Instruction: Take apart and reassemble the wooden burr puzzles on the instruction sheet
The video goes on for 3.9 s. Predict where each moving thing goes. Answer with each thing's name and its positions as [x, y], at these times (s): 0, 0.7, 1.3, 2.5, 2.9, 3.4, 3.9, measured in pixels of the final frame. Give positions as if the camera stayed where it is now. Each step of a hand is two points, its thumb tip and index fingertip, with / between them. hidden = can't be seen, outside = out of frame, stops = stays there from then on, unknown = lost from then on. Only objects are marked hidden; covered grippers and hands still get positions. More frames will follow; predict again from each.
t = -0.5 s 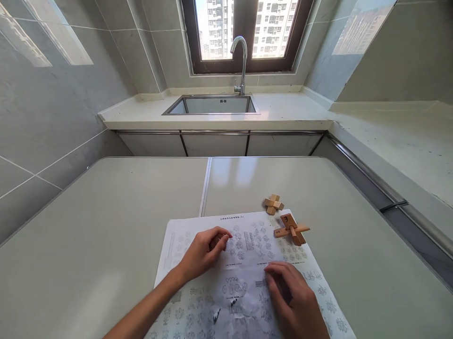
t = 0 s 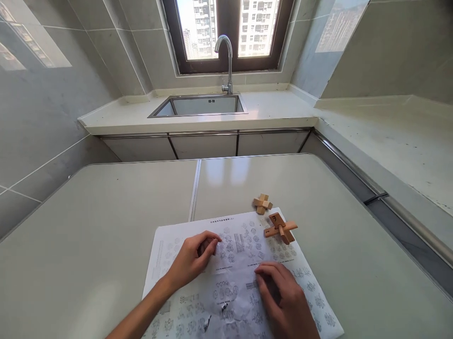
right hand: [260, 278]/[256, 276] [261, 277]/[255, 276] [260, 278]/[254, 277] [244, 209]/[241, 216] [253, 203]/[247, 210] [246, 212]/[252, 194] [247, 211]/[259, 191]

